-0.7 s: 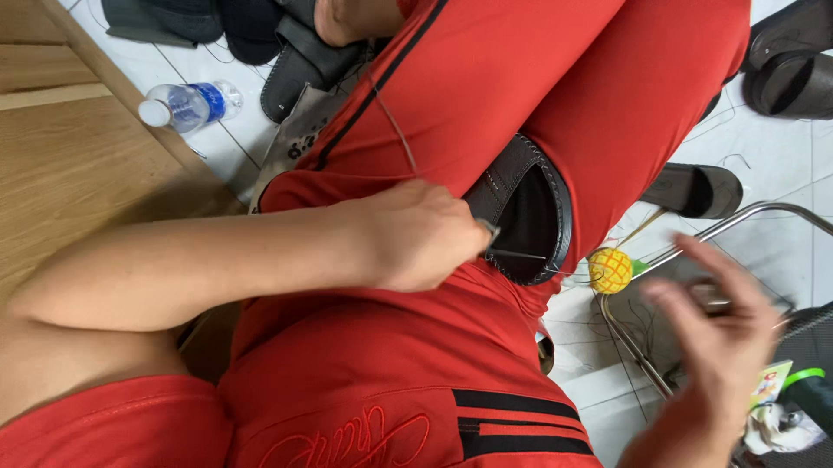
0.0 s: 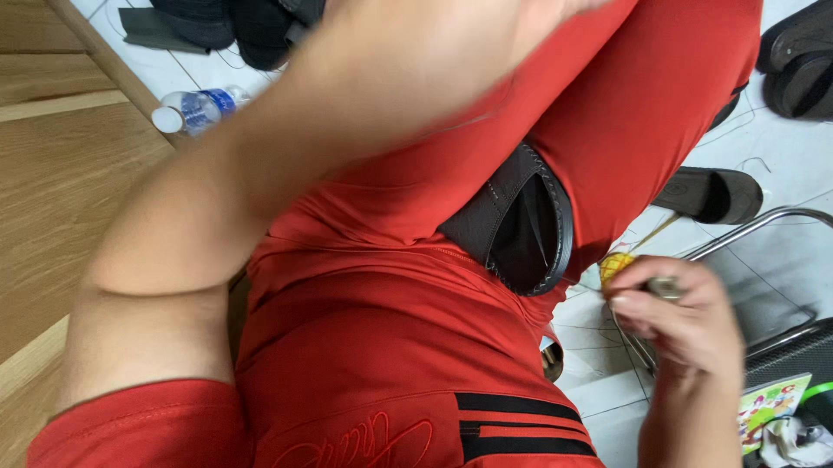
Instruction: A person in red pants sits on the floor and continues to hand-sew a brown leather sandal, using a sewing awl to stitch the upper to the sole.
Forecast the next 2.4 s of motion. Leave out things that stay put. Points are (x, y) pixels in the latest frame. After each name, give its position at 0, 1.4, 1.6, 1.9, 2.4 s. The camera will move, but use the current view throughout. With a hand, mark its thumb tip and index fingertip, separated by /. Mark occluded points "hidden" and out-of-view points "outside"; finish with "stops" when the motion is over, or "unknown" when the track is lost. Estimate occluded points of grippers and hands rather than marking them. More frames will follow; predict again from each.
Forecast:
metal sewing awl: (660, 287) (588, 272) (595, 267) (615, 285) (656, 324)
gray sewing thread: hidden (441, 121) (423, 123) (431, 126) (425, 121)
right hand: (615, 297)/(614, 294) (586, 295)/(589, 275) (586, 296)/(597, 267) (592, 308)/(580, 259) (651, 340)/(626, 318)

